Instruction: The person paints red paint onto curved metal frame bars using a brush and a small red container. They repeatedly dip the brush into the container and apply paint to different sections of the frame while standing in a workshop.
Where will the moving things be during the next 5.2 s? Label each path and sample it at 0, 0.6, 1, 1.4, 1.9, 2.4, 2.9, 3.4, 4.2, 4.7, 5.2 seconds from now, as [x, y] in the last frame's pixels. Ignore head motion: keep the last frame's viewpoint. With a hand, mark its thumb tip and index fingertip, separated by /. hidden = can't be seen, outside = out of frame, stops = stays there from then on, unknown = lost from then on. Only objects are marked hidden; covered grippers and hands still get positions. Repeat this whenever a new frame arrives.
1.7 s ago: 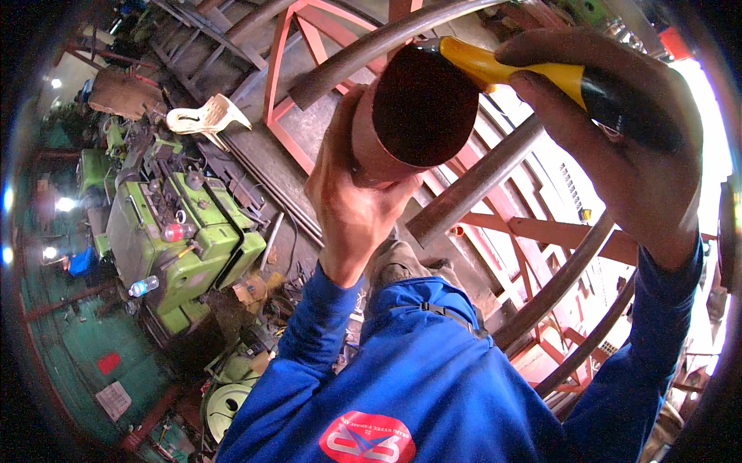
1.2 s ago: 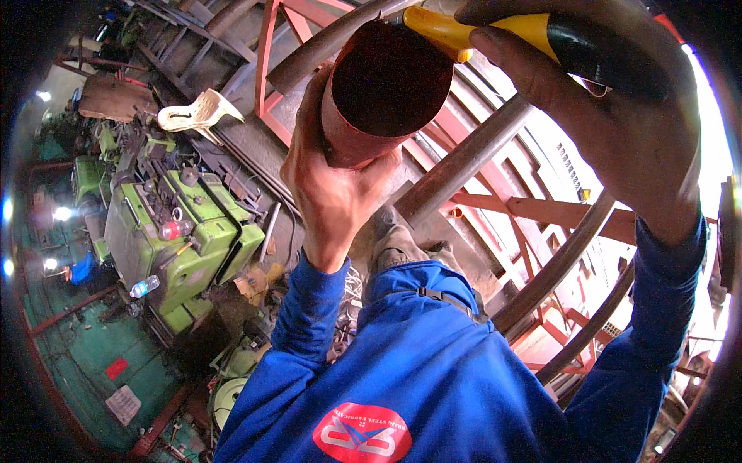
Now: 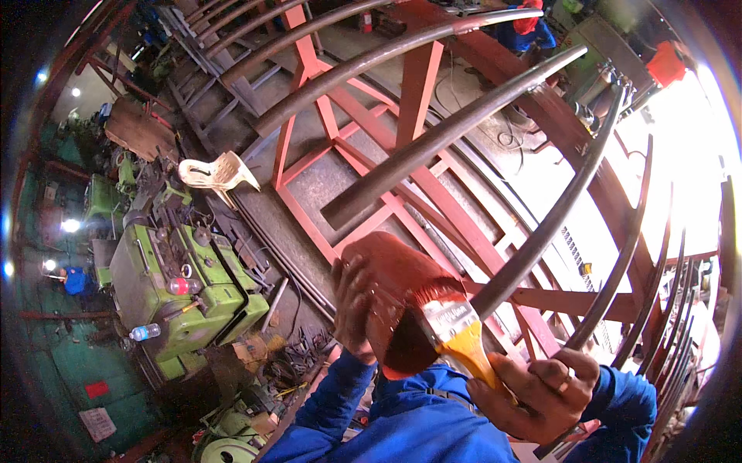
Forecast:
red paint container: [400, 301] [397, 300] [392, 299] [371, 305] [390, 300] [420, 270] [423, 272] [431, 269] [425, 244] [390, 239] [396, 243]
yellow-handled paintbrush: [473, 353] [463, 358] [458, 358] [437, 362] [464, 312] [497, 254] [508, 253] [523, 252] [486, 212] [486, 211] [510, 205]
left hand: [391, 309]/[368, 289] [391, 316]/[364, 291] [392, 310]/[367, 280] [393, 310]/[373, 273] [382, 290]/[369, 252] [408, 285]/[391, 233] [412, 295]/[389, 239] [418, 293]/[399, 238] [425, 285]/[389, 223] [400, 286]/[367, 227] [406, 282]/[371, 229]
right hand: [482, 390]/[479, 388] [488, 375]/[473, 378] [489, 378]/[473, 379] [481, 372]/[465, 376] [490, 346]/[483, 330] [541, 276]/[520, 255] [568, 267]/[528, 261] [574, 270]/[543, 258] [514, 201]/[507, 182] [513, 210]/[520, 194] [503, 218]/[508, 203]

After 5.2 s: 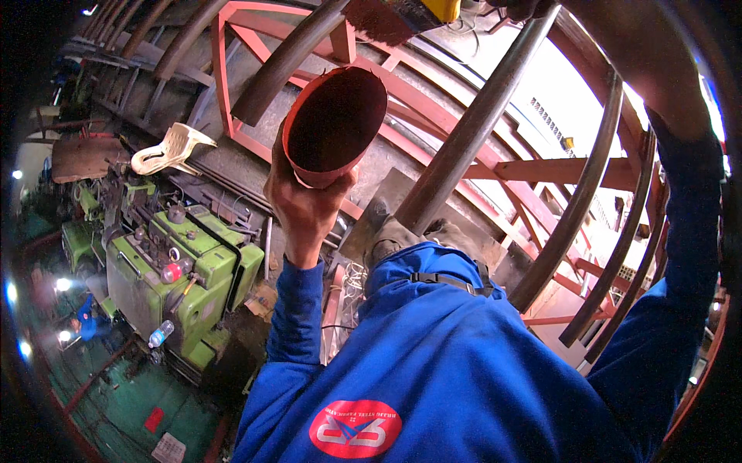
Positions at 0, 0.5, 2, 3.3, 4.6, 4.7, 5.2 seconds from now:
red paint container: [333, 125] [332, 124] [221, 181] [278, 153] [298, 203] [305, 194] [307, 168]
yellow-handled paintbrush: [429, 9] [390, 48] [413, 86] outside [442, 56] [451, 58] [495, 35]
left hand: [358, 165]/[300, 120] [357, 160]/[301, 113] [267, 198]/[198, 177] [321, 180]/[259, 134] [251, 187]/[266, 119] [266, 161]/[298, 105] [315, 167]/[295, 117]
right hand: [423, 23]/[429, 12] [400, 32]/[404, 18] [419, 63]/[428, 74] outside [459, 35]/[451, 46] [466, 39]/[458, 49] outside/[520, 12]

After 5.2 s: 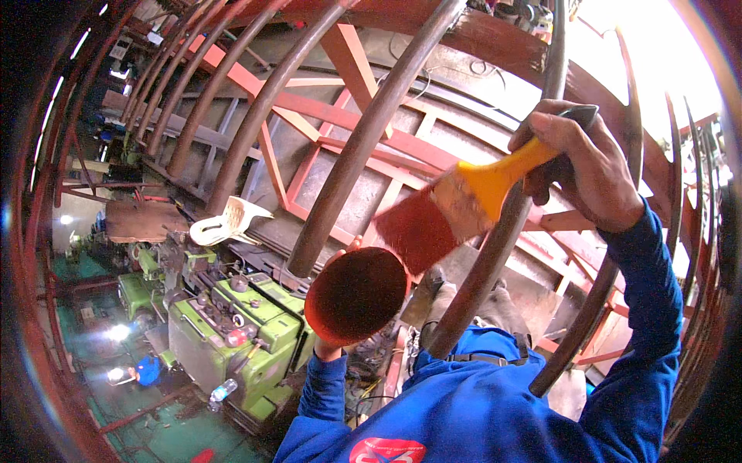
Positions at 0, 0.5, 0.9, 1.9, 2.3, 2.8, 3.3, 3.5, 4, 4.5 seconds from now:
red paint container: [356, 295] [348, 296] [344, 312] [345, 303] [345, 299] [345, 288] [342, 284] [339, 282] [336, 286] [320, 298]
yellow-handled paintbrush: [493, 182] [542, 19] [492, 2] [526, 17] [556, 17] [584, 55] [624, 102] [631, 98] [601, 77] [605, 74]
left hand: [362, 295]/[340, 251] [354, 311]/[321, 284] [358, 316]/[323, 291] [367, 319]/[325, 292] [372, 319]/[330, 292] [372, 309]/[334, 281] [370, 303]/[329, 273] [367, 300]/[323, 269] [365, 303]/[321, 274] [352, 312]/[304, 288]
right hand: [542, 116]/[518, 135] [575, 36]/[564, 18] outside outside outside/[564, 12] [587, 29]/[594, 42] [636, 78]/[638, 90] [626, 62]/[629, 74] [611, 66]/[615, 76] [613, 56]/[613, 66]

